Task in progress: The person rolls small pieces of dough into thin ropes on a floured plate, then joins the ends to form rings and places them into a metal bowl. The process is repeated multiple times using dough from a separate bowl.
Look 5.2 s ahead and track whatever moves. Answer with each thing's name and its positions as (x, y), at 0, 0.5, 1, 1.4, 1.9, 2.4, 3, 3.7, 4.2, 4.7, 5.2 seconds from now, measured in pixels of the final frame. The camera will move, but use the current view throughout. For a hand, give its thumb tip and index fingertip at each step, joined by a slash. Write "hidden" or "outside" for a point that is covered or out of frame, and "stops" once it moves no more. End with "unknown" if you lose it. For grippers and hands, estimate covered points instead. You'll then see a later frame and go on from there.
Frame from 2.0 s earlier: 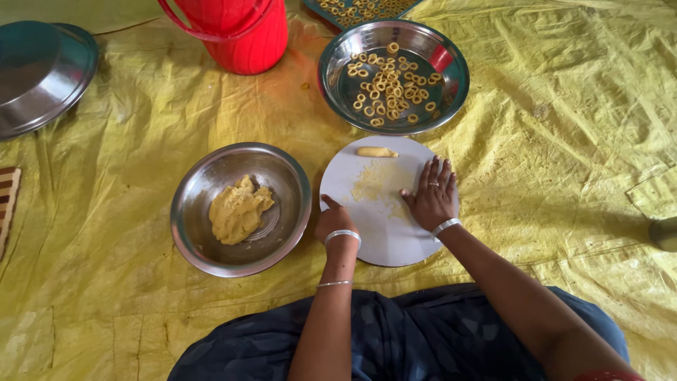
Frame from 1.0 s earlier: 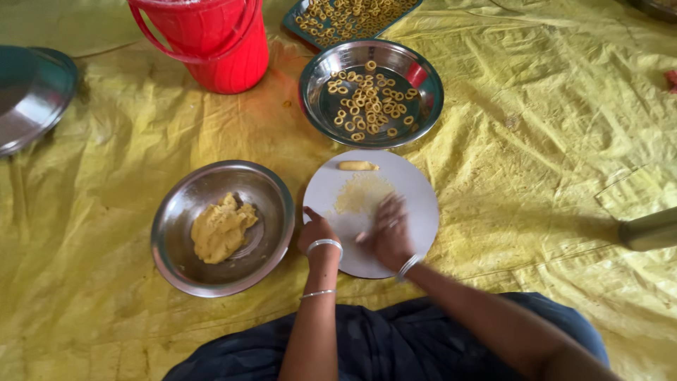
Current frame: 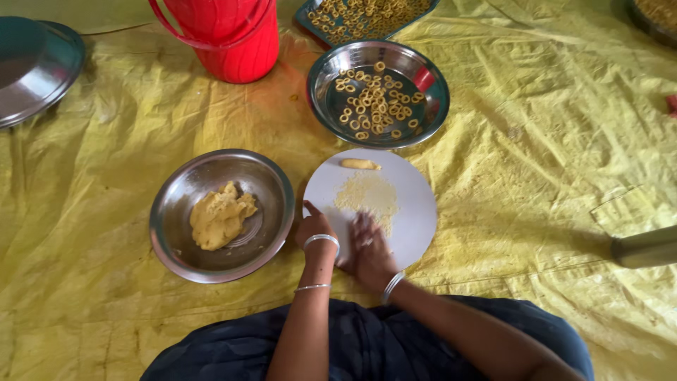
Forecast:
right hand: (346, 253)/(355, 218) (358, 226)/(371, 193) (358, 230)/(369, 193) (342, 259)/(354, 212) (333, 261)/(346, 212) (371, 225)/(385, 187) (341, 258)/(347, 213) (367, 224)/(381, 182) (373, 220)/(387, 181) (363, 236)/(374, 197) (352, 248)/(354, 206)

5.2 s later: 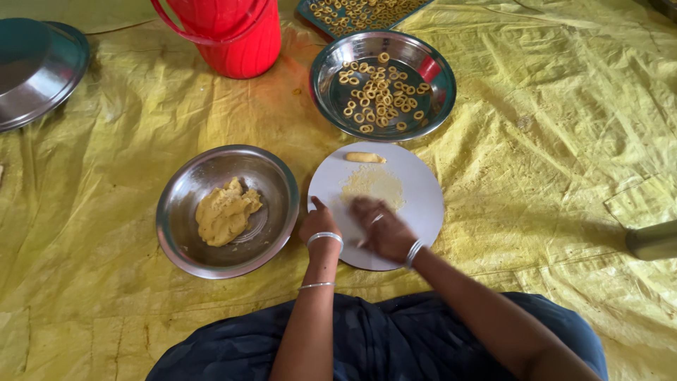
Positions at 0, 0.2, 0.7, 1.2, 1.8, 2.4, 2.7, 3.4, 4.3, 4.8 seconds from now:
thin dough rope: hidden (391, 198) (367, 234) (367, 234) (367, 234) (367, 234) (367, 234) (368, 234) (307, 176) (294, 185)
left hand: (326, 225)/(309, 196) (327, 226)/(311, 196) (328, 224)/(311, 196) (327, 221)/(310, 196) (328, 221)/(310, 195) (328, 221)/(311, 196) (327, 221)/(310, 196) (361, 219)/(362, 222) (299, 175)/(300, 171) (295, 172)/(297, 169)
right hand: (354, 245)/(356, 203) (382, 208)/(396, 172) (405, 183)/(388, 180) (436, 167)/(401, 180) (437, 167)/(401, 179) (442, 165)/(404, 174) (428, 166)/(404, 178) (416, 181)/(442, 156) (363, 217)/(378, 181) (338, 220)/(349, 180)

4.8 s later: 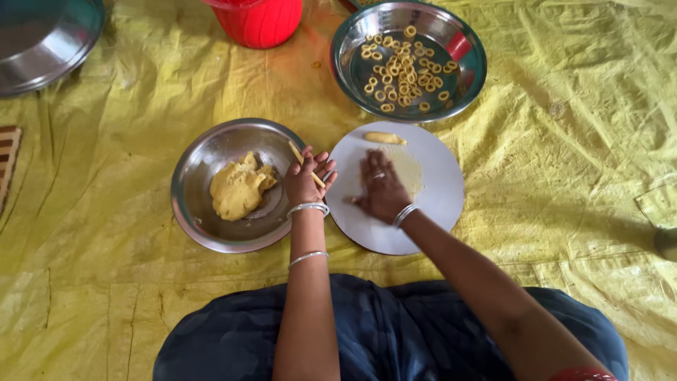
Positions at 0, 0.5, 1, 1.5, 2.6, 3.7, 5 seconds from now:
thin dough rope: (307, 165) (312, 151) (331, 165) (359, 182) (394, 191) (406, 202) (406, 197)
left hand: (308, 152)/(311, 149) (328, 158)/(321, 149) (329, 161)/(326, 151) (362, 175)/(356, 157) (372, 193)/(378, 181) (349, 206)/(340, 174) (347, 208)/(340, 174)
right hand: (350, 203)/(363, 162) (427, 182)/(444, 152) (356, 242)/(351, 204) (370, 229)/(364, 224) (416, 191)/(416, 190) (363, 241)/(384, 202) (370, 228)/(395, 188)

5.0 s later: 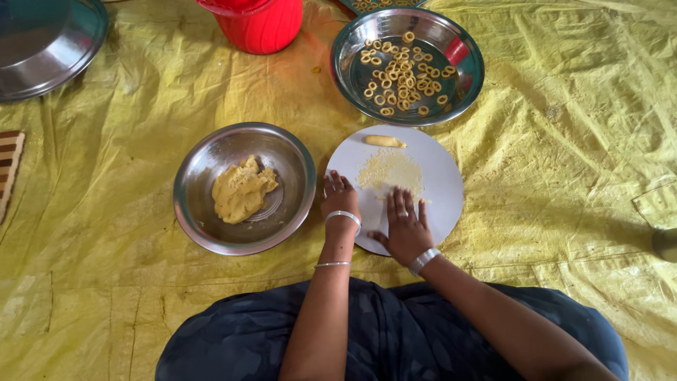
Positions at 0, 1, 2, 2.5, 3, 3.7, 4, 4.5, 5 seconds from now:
thin dough rope: (403, 199) (393, 194) (400, 184) (398, 190) (397, 192) (400, 196) (391, 212) (393, 214) (388, 192)
left hand: (345, 210)/(339, 177) (348, 224)/(334, 179) (350, 218)/(335, 178) (352, 220)/(336, 181) (350, 216)/(336, 181) (344, 214)/(337, 177) (343, 207)/(337, 175) (343, 205)/(336, 176) (347, 202)/(340, 176)
right hand: (367, 230)/(393, 190) (383, 217)/(409, 181) (363, 216)/(381, 174) (356, 220)/(374, 179) (359, 225)/(370, 184) (366, 226)/(386, 184) (374, 251)/(404, 210) (372, 254)/(400, 218) (428, 182)/(429, 176)

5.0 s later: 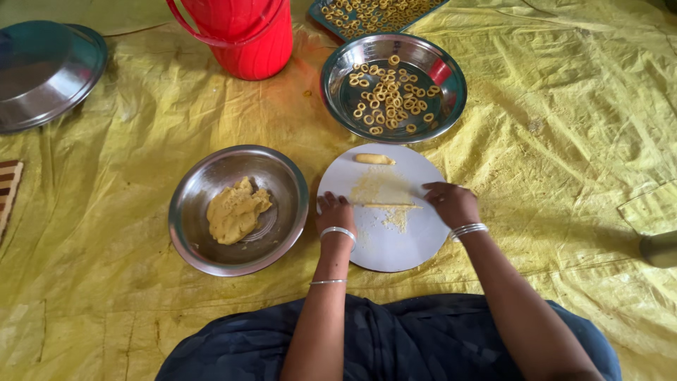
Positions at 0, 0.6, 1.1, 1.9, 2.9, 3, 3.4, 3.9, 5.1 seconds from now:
thin dough rope: (387, 205) (373, 203) (378, 200) (388, 210) (395, 219) (396, 221) (391, 217) (415, 221) (393, 198)
left hand: (346, 217)/(338, 191) (375, 200)/(374, 196) (377, 197)/(375, 186) (385, 199)/(389, 207) (395, 211)/(398, 215) (395, 211)/(397, 215) (390, 214)/(389, 219) (394, 87)/(389, 89) (389, 194)/(391, 202)
right hand: (427, 195)/(427, 189) (390, 214)/(394, 204) (397, 208)/(392, 204) (395, 207)/(394, 202) (399, 215)/(389, 201) (399, 217)/(391, 204) (408, 204)/(404, 200) (415, 210)/(409, 206) (400, 198)/(402, 190)

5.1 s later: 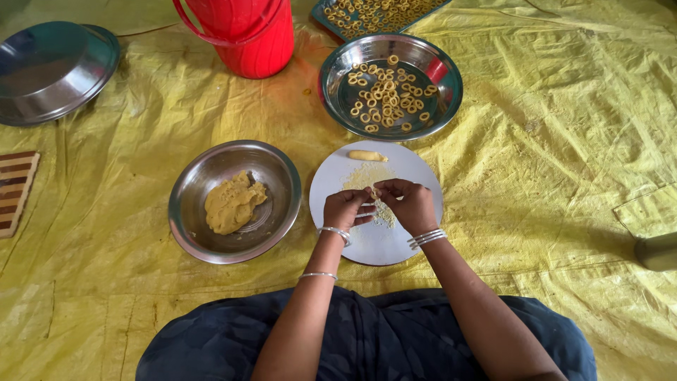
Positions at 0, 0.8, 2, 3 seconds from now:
left hand: (368, 189)/(371, 197) (371, 199)/(372, 205) (366, 205)/(362, 210) (342, 221)/(327, 188)
right hand: (377, 193)/(379, 186) (390, 193)/(385, 180) (433, 165)/(447, 143) (383, 162)/(383, 151)

